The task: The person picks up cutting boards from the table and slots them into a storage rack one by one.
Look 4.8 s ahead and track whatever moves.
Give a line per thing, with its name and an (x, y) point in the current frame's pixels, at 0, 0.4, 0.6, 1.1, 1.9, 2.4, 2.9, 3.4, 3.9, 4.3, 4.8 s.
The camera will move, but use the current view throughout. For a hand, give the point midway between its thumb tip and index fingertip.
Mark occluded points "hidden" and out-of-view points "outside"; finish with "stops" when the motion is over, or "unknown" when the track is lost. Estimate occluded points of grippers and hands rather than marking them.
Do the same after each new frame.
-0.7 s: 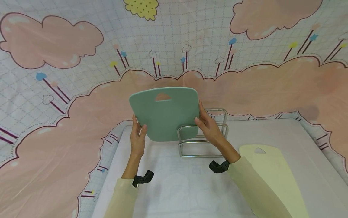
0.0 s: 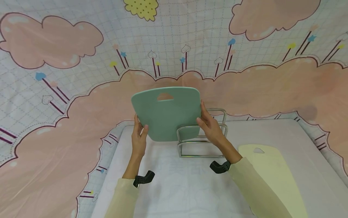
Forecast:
green cutting board: (167, 114) (168, 114) (168, 114) (171, 114) (174, 114) (175, 114) (177, 113) (180, 113) (183, 113) (185, 113) (190, 113)
left hand: (138, 120) (139, 120) (140, 119) (141, 120) (145, 119) (146, 119) unknown
right hand: (196, 110) (197, 109) (197, 109) (199, 109) (202, 109) (204, 108) (206, 108) (208, 108) (211, 108) (213, 108) (217, 108)

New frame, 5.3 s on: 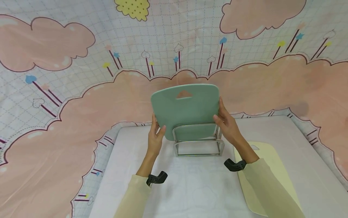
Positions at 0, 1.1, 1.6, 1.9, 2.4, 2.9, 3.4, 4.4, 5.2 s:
green cutting board: (186, 113) (194, 113) (198, 114) (197, 113) (197, 112) stops
left hand: (156, 119) (162, 118) (165, 119) (165, 118) (166, 115) (167, 113) (167, 113) (168, 133) (186, 158)
right hand: (213, 107) (221, 108) stops

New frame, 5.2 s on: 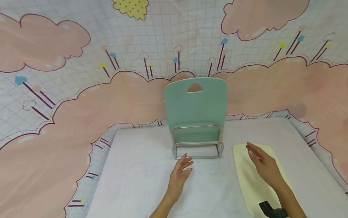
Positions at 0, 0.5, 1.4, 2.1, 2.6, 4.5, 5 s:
left hand: (185, 161) (198, 167) (222, 174) (230, 173) (233, 175) (231, 176) (243, 177)
right hand: (244, 148) (260, 163) (287, 184) (286, 178) (293, 176) unknown

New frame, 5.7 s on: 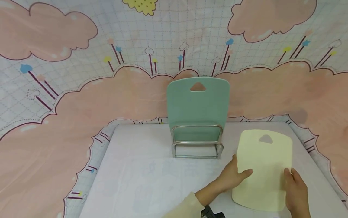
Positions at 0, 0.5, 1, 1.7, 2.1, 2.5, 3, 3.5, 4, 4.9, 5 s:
pale yellow cutting board: (263, 170) (263, 168) (263, 160) (270, 146) (272, 141) (269, 135) (257, 134) (251, 135) (246, 134) (243, 132) (243, 132)
left hand: (239, 161) (238, 157) (236, 148) (240, 138) (240, 135) (235, 130) (226, 131) (220, 133) (215, 133) (212, 135) (212, 135)
right hand: (285, 166) (285, 162) (284, 157) (287, 150) (291, 145) (287, 141) (277, 138) (271, 139) (266, 137) (262, 134) (262, 134)

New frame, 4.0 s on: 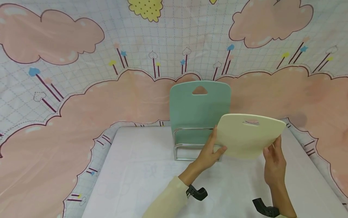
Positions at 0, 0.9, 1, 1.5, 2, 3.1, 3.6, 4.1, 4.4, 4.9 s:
pale yellow cutting board: (247, 136) (244, 134) (244, 134) (240, 134) (234, 134) (228, 133) (224, 133) (222, 133) (220, 132) (216, 132)
right hand: (267, 140) (262, 136) (262, 136) (259, 136) (254, 136) (246, 135) (242, 135) (241, 135) (238, 135) (235, 134)

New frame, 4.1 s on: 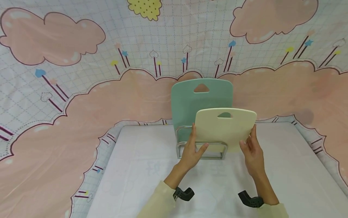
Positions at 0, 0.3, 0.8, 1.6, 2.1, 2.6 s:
pale yellow cutting board: (224, 131) (222, 131) (218, 130) (210, 133) (209, 135) (205, 135)
right hand: (243, 133) (241, 133) (237, 133) (229, 136) (226, 137) (223, 134)

